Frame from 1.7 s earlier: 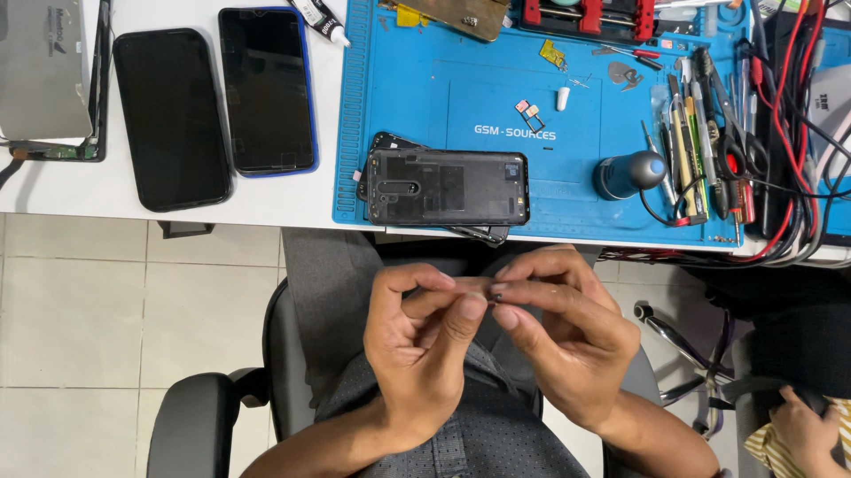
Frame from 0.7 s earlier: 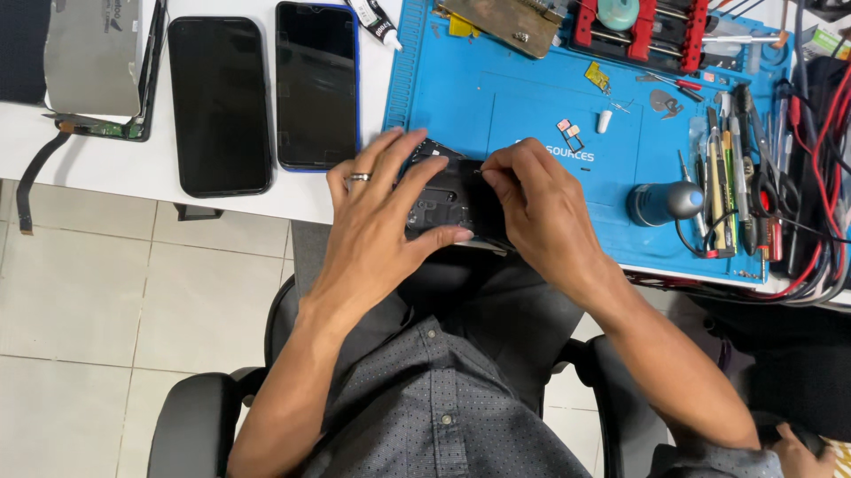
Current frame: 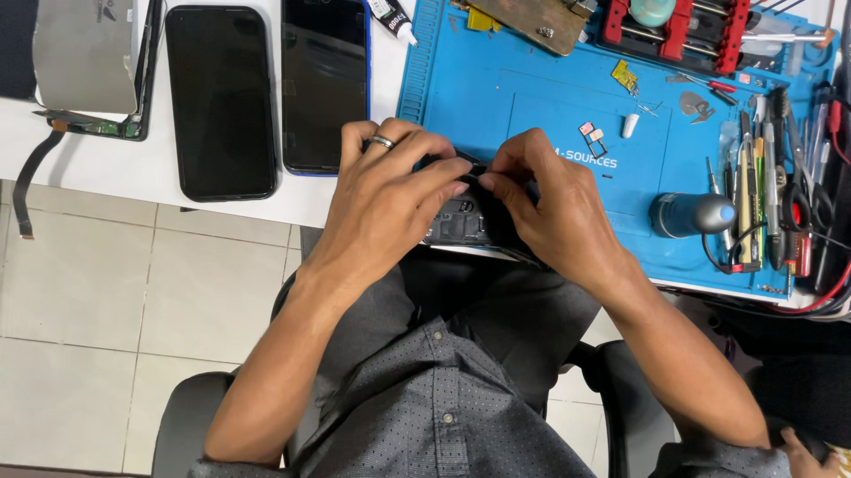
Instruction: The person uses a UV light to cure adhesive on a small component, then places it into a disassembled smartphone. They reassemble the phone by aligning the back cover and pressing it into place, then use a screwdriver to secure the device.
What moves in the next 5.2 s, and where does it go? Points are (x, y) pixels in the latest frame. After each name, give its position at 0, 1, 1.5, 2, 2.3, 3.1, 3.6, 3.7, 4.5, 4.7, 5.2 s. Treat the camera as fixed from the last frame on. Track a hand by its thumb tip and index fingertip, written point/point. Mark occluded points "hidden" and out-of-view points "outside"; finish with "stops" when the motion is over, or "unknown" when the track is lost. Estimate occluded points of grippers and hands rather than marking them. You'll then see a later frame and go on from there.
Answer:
black phone back cover: (475, 210) (487, 207) (490, 210) (487, 208) (488, 209) (490, 211) stops
left hand: (462, 179)/(465, 172) (438, 167)/(455, 175) (466, 164)/(454, 174) (462, 157)/(450, 168) (464, 154)/(450, 162) (468, 159)/(451, 171) (472, 160)/(459, 168) (472, 159)/(457, 167) (444, 160)/(444, 183) (437, 161)/(444, 181) (460, 160)/(456, 160)
right hand: (486, 179)/(506, 172) (493, 169)/(490, 155) (488, 166)/(486, 160) (488, 165)/(485, 156) (491, 167)/(485, 158) (496, 171)/(488, 164) stops

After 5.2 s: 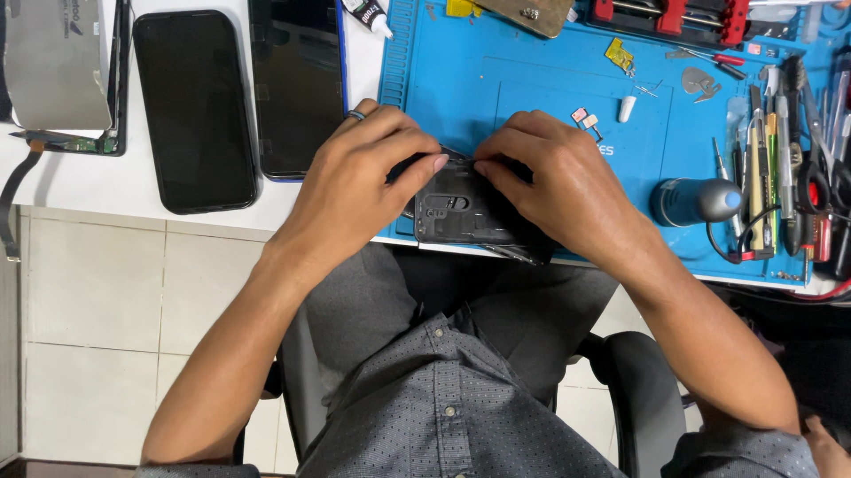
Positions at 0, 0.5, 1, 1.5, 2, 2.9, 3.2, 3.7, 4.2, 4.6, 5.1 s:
black phone back cover: (484, 207) (485, 209) (486, 211) (484, 215) (483, 217) (485, 218) (481, 219) (489, 210) (518, 272) (527, 398) (549, 456)
thin dark side button strip: (465, 159) (469, 163) (469, 163) (467, 171) (470, 164) (470, 166) (471, 162) (474, 166) (509, 215) (547, 360) (552, 448)
left hand: (442, 156)/(438, 156) (459, 161)/(441, 164) (452, 157)/(447, 164) (458, 167)/(447, 166) (454, 157)/(428, 178) (456, 168)/(439, 175) (459, 169)/(440, 177) (458, 166)/(449, 168) (471, 222)/(471, 172) (523, 370)/(523, 361) (539, 464)/(540, 441)
right hand: (481, 164)/(478, 158) (480, 167)/(479, 161) (482, 168)/(479, 162) (485, 175)/(484, 170) (485, 173)/(487, 164) (483, 171)/(485, 163) (481, 168)/(488, 167) (497, 170)/(503, 152) (542, 223)/(542, 219) (576, 368)/(581, 356) (576, 446)/(595, 430)

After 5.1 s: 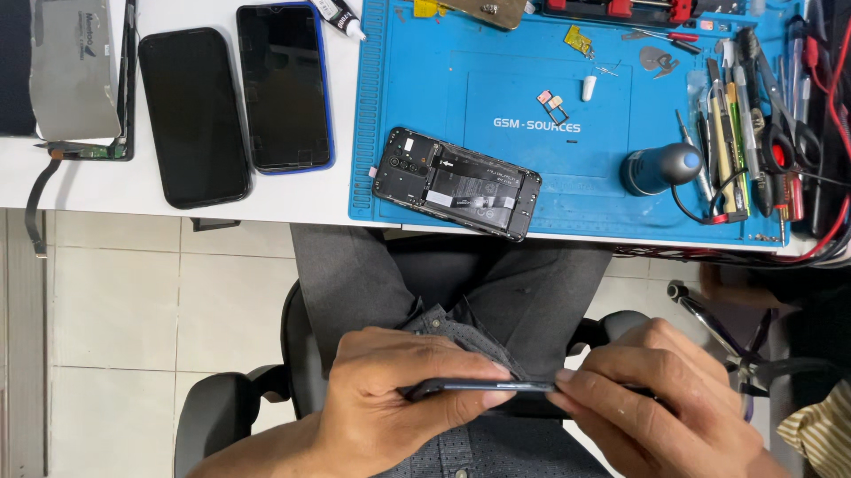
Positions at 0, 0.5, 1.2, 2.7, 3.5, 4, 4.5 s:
black phone back cover: (516, 394) (513, 412) (510, 419) (510, 415) (501, 399) (505, 396) (512, 390)
thin dark side button strip: (519, 386) (510, 378) (491, 378) (508, 373) (499, 379) stops
left hand: (503, 398)/(502, 375) (498, 387)/(499, 370) (491, 390)/(497, 366) (488, 377)/(489, 362) (495, 386)/(478, 369) (490, 393)/(477, 375) (491, 392)/(482, 371)
right hand: (546, 389)/(560, 371) (549, 398)/(526, 347) (544, 400)/(515, 366) (538, 389)/(516, 352) (531, 400)/(526, 356) (526, 405)/(524, 367) (539, 400)/(550, 372)

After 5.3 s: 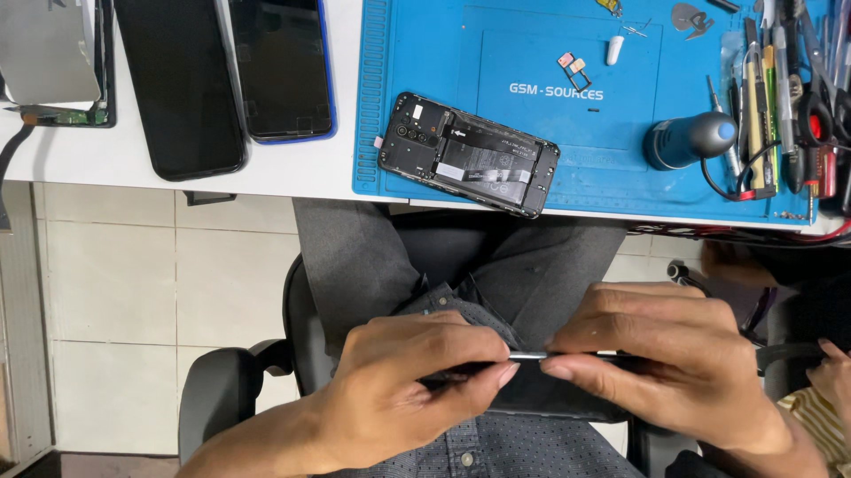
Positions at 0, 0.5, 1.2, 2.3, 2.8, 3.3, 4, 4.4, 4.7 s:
black phone back cover: (529, 380) (525, 364) (507, 364) (529, 327) (532, 306) (555, 282) (557, 310) (556, 317) (537, 297)
thin dark side button strip: (525, 355) hidden hidden hidden hidden (536, 252) hidden hidden hidden
left hand: (510, 365)/(504, 359) (498, 346)/(501, 309) (470, 348)/(474, 251) (501, 319)/(492, 246) (511, 294)/(509, 239) (534, 279)/(543, 264) (523, 289)/(526, 293) (526, 289)/(534, 287) (502, 270)/(483, 186)
right hand: (547, 368)/(556, 350) (526, 320)/(537, 288) (508, 333)/(469, 321) (532, 306)/(523, 284) (538, 271)/(546, 251) (551, 249)/(549, 239) (560, 277)/(544, 242) (563, 285)/(555, 274) (539, 255)/(541, 247)

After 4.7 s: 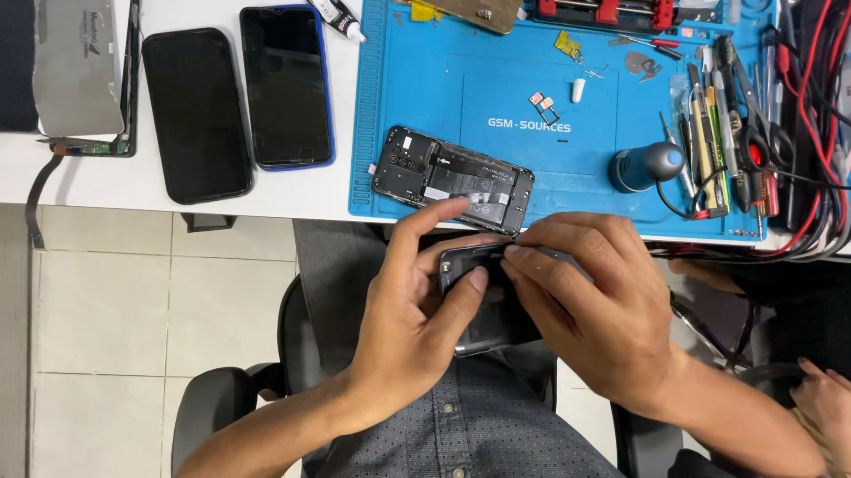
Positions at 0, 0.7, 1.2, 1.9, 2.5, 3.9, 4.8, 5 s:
black phone back cover: (513, 299) (514, 301) (526, 320) (532, 326) (524, 325) (489, 305) (477, 290) (475, 286)
left hand: (482, 275)/(465, 204) (492, 289)/(470, 214) (492, 298)/(478, 222) (487, 284)/(479, 268) (491, 282)/(473, 273) (456, 277)/(444, 269) (441, 256)/(431, 253) (444, 249)/(433, 246)
right hand: (514, 262)/(515, 255) (519, 262)/(524, 261) (521, 265)/(538, 266) (544, 286)/(545, 268) (540, 287)/(542, 277) (589, 153)/(586, 141) (479, 258)/(510, 257) (473, 247)/(494, 253)

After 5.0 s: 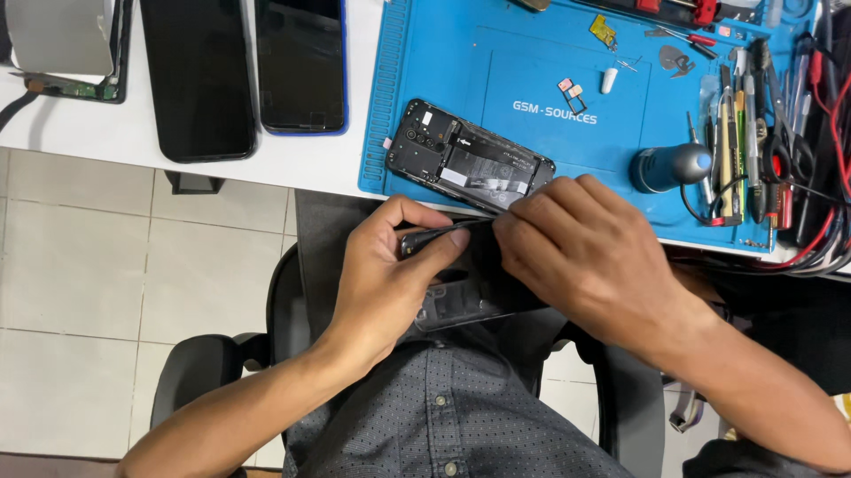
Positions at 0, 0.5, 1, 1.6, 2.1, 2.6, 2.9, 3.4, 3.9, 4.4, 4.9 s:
black phone back cover: (492, 274) (500, 251) (443, 231) (431, 258) (485, 309) (503, 320) (517, 322) (527, 325) (534, 330) (535, 336) (535, 342)
tiny short black button: hidden (547, 222) hidden hidden hidden (494, 276) (510, 278) hidden hidden hidden (525, 298)
left hand: (461, 232)/(450, 229) (462, 215)/(449, 214) (394, 204)/(376, 204) (381, 229)/(368, 225) (449, 264)/(437, 264) (477, 271)/(464, 268) (488, 275)/(474, 273) (499, 282)/(482, 282) (504, 284)/(489, 281) (505, 285)/(487, 283) (509, 293)/(490, 293)
right hand: (496, 233)/(518, 241) (558, 213)/(564, 219) (444, 291)/(440, 274) (442, 338)/(442, 336) (517, 301)/(511, 295) (527, 282)/(507, 260) (526, 274)/(518, 260) (527, 274)/(538, 264) (532, 276)/(561, 273) (531, 287)/(543, 284) (531, 301)/(540, 293)

